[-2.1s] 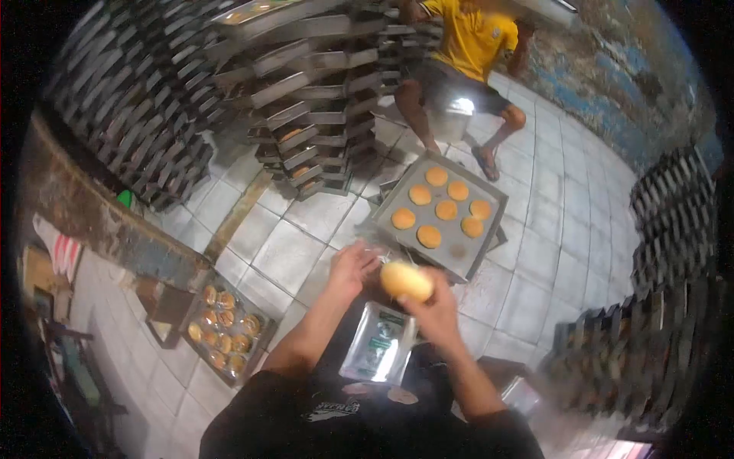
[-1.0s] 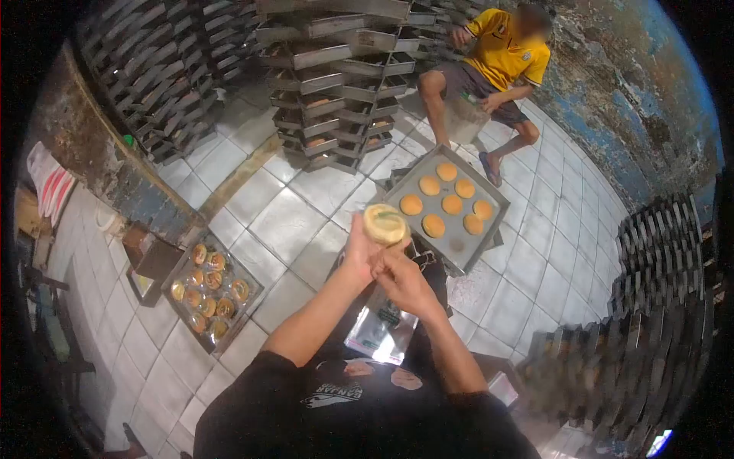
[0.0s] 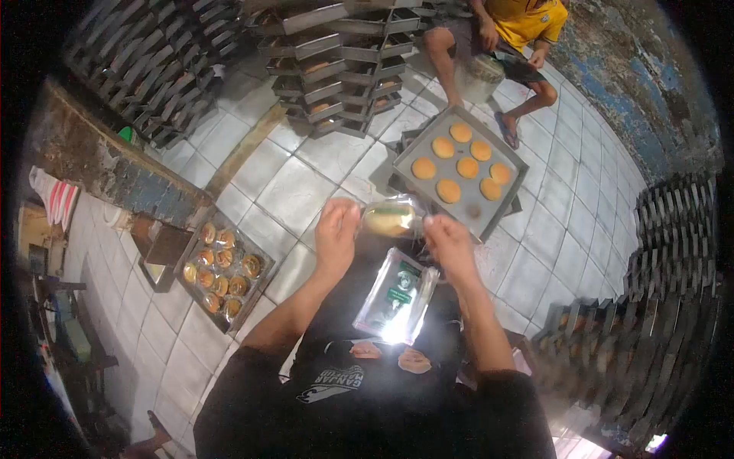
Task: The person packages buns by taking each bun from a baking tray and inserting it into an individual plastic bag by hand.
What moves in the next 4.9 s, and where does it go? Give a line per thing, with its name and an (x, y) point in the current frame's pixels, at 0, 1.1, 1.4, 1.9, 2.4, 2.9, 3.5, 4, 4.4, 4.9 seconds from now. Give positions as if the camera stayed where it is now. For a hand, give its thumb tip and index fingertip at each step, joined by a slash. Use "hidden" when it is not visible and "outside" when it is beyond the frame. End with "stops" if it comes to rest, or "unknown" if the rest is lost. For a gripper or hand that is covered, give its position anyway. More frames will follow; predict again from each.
round golden bun: (390, 218) (469, 211) stops
round golden bun: (448, 190) (448, 190) (448, 190) (440, 195) (405, 248) (389, 227) (391, 194) (384, 242) (390, 231) (435, 201)
clear plastic bag with green label: (390, 216) (469, 211) stops
clear plastic bag with green label: hidden (407, 267) (372, 217) (359, 220) (396, 201) (379, 200) (392, 199) (385, 236) (391, 226) (435, 201)
left hand: (354, 208)/(359, 219) (397, 263)/(399, 268) (378, 202)/(386, 210) (376, 191)/(384, 202) (390, 191)/(395, 197) (384, 222)/(399, 214) (356, 185)/(394, 185) (353, 206)/(368, 200) (356, 196)/(363, 206) (386, 211)/(387, 199)
right hand: (429, 220)/(427, 237) (481, 262)/(478, 255) (467, 216)/(467, 216) (440, 195)/(449, 188) (425, 261)/(427, 243) (398, 263)/(397, 233) (383, 277)/(383, 270) (404, 240)/(407, 231) (422, 207)/(422, 220) (445, 229)/(443, 235)

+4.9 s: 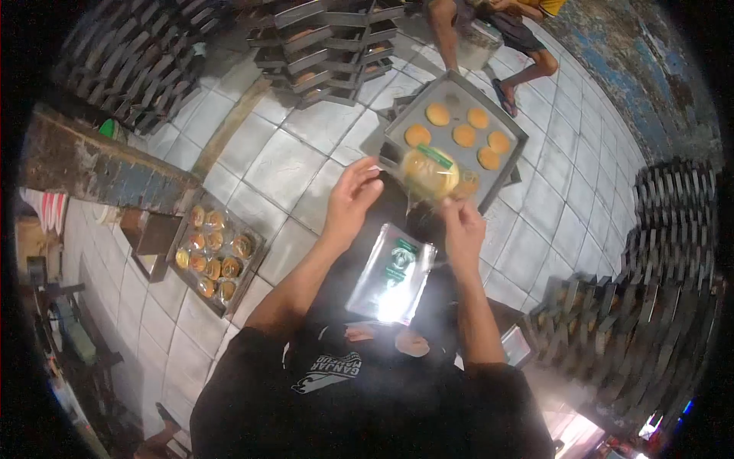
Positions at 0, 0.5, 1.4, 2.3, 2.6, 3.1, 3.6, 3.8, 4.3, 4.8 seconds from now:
round golden bun: (430, 171) (448, 159) stops
round golden bun: (417, 135) (417, 135) (417, 135) (407, 141) (441, 164) (391, 212) (370, 171) (376, 168) (372, 220) (383, 197)
clear plastic bag with green label: (430, 171) (448, 159) stops
clear plastic bag with green label: hidden (397, 261) (421, 225) (367, 201) (360, 169) (384, 176) (379, 167) (377, 171) (374, 212) (385, 195)
left hand: (377, 188)/(377, 174) (390, 271)/(400, 258) (395, 227)/(395, 235) (366, 174)/(372, 178) (359, 166)/(371, 172) (379, 188)/(401, 191) (361, 173)/(382, 164) (343, 165)/(381, 161) (342, 189)/(360, 183) (336, 189)/(344, 201)
right hand: (442, 206)/(440, 212) (436, 278)/(441, 260) (495, 213)/(493, 213) (404, 142)/(415, 133) (442, 167)/(447, 151) (405, 245)/(404, 222) (387, 217)/(382, 192) (377, 249)/(379, 240) (389, 232)/(394, 220) (421, 192)/(420, 213)

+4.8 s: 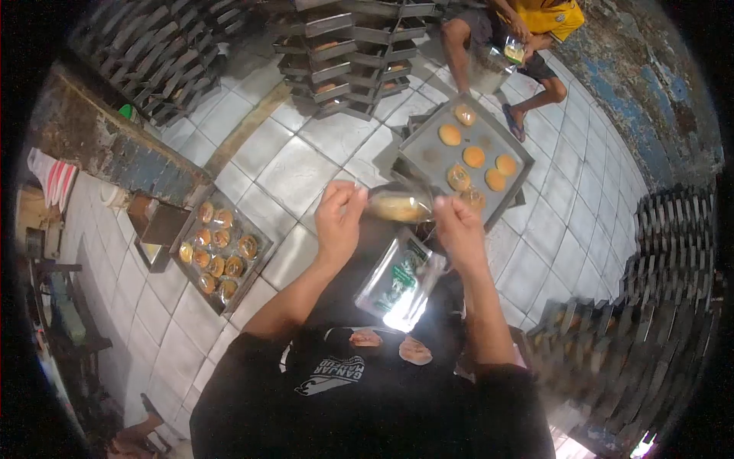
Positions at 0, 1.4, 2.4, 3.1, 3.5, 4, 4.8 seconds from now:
round golden bun: (397, 207) (427, 157) stops
round golden bun: (495, 179) (495, 179) (490, 186) (375, 215) (390, 177) (364, 188) (396, 205)
clear plastic bag with green label: (397, 207) (427, 157) stops
clear plastic bag with green label: hidden (374, 201) (368, 186) (362, 173) (402, 183) (368, 193) (396, 205)
left hand: (359, 191)/(364, 203) (397, 192)/(400, 202) (389, 182)/(395, 191) (375, 199)/(393, 198) (385, 180)/(399, 172) (334, 176)/(371, 175) (353, 202)/(357, 206)
right hand: (437, 200)/(435, 219) (481, 225)/(481, 229) (502, 191)/(496, 180) (384, 256)/(381, 225) (398, 221)/(396, 195) (401, 249)/(409, 238) (433, 205)/(426, 226)

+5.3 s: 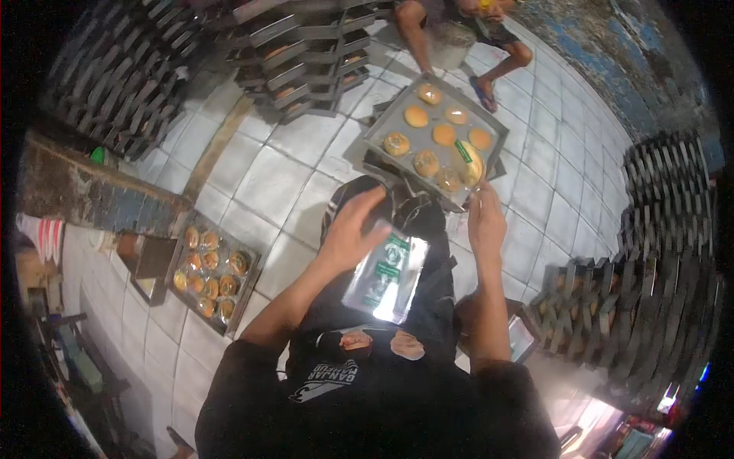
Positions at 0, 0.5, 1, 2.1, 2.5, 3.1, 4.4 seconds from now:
round golden bun: (444, 134) (444, 134) (444, 134) (384, 219) (349, 210) (357, 166) (377, 239)
clear plastic bag with green label: hidden (387, 259) (340, 200) (366, 181) (351, 170) (362, 168) (379, 222)
left hand: (380, 224)/(378, 195) (389, 275)/(396, 260) (356, 182)/(363, 191) (357, 164)/(360, 170) (338, 185)/(361, 185) (327, 167)/(359, 156) (345, 186)/(356, 191)
right hand: (470, 203)/(476, 194) (433, 269)/(436, 259) (460, 158)/(459, 163) (397, 231)/(401, 204) (360, 246)/(355, 216) (364, 231)/(361, 215) (384, 194)/(390, 199)

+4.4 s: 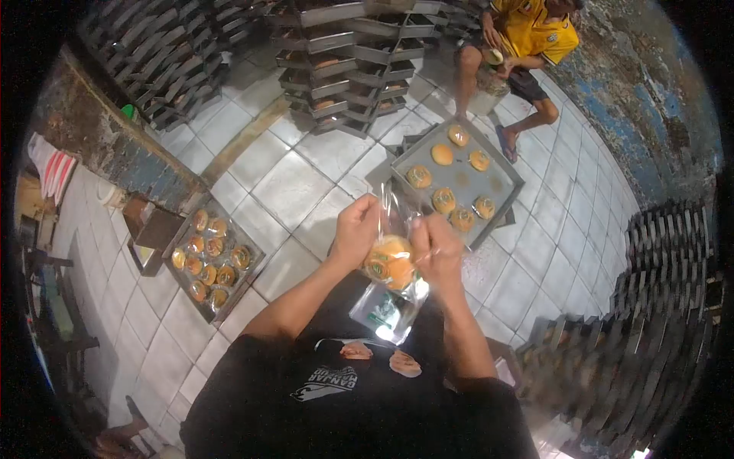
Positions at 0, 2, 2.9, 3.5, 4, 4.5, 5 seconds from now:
round golden bun: (391, 262) (469, 179) stops
round golden bun: (442, 154) (442, 154) (433, 163) (424, 234) (394, 212) (399, 206) (366, 190)
clear plastic bag with green label: (392, 247) (469, 179) stops
clear plastic bag with green label: hidden (390, 201) (378, 207) (398, 183) (390, 201) (400, 208) (367, 195)
left hand: (380, 205)/(388, 211) (388, 215)/(393, 219) (376, 196)/(377, 203) (399, 190)/(410, 198) (380, 218)/(395, 211) (360, 193)/(398, 192) (342, 180)/(376, 181)
right hand: (418, 219)/(421, 225) (464, 234)/(470, 225) (429, 159)/(438, 152) (423, 252)/(426, 238) (398, 251)/(395, 223) (398, 240)/(397, 224) (380, 284)/(389, 279)

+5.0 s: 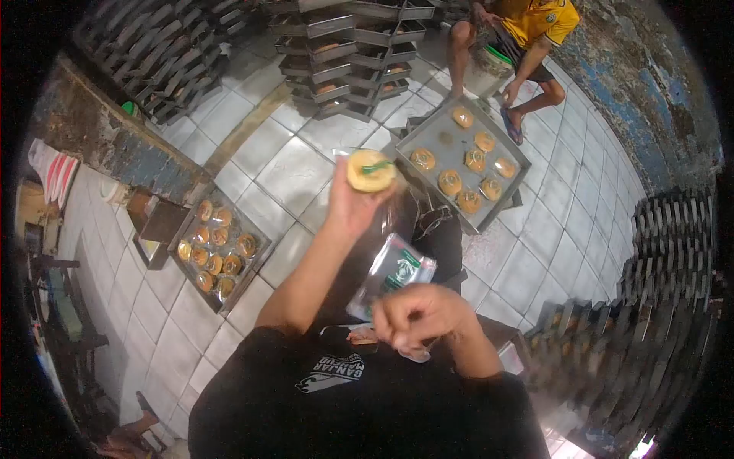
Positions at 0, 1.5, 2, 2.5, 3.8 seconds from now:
round golden bun: (370, 171) (449, 134) (449, 134) (449, 134) hidden
round golden bun: hidden hidden hidden (451, 199) (461, 177)
clear plastic bag with green label: (372, 176) (449, 134) (449, 134) (449, 134) hidden
clear plastic bag with green label: hidden (402, 267) (402, 282) (400, 269) (398, 169)
left hand: (345, 160)/(380, 160) (400, 226)/(394, 206) (388, 261)/(393, 242) (390, 285)/(402, 270) (377, 181)/(383, 185)
right hand: (385, 263)/(394, 258) (447, 220)/(453, 209) (432, 264)/(430, 265) (446, 285)/(448, 278) (465, 181)/(467, 174)

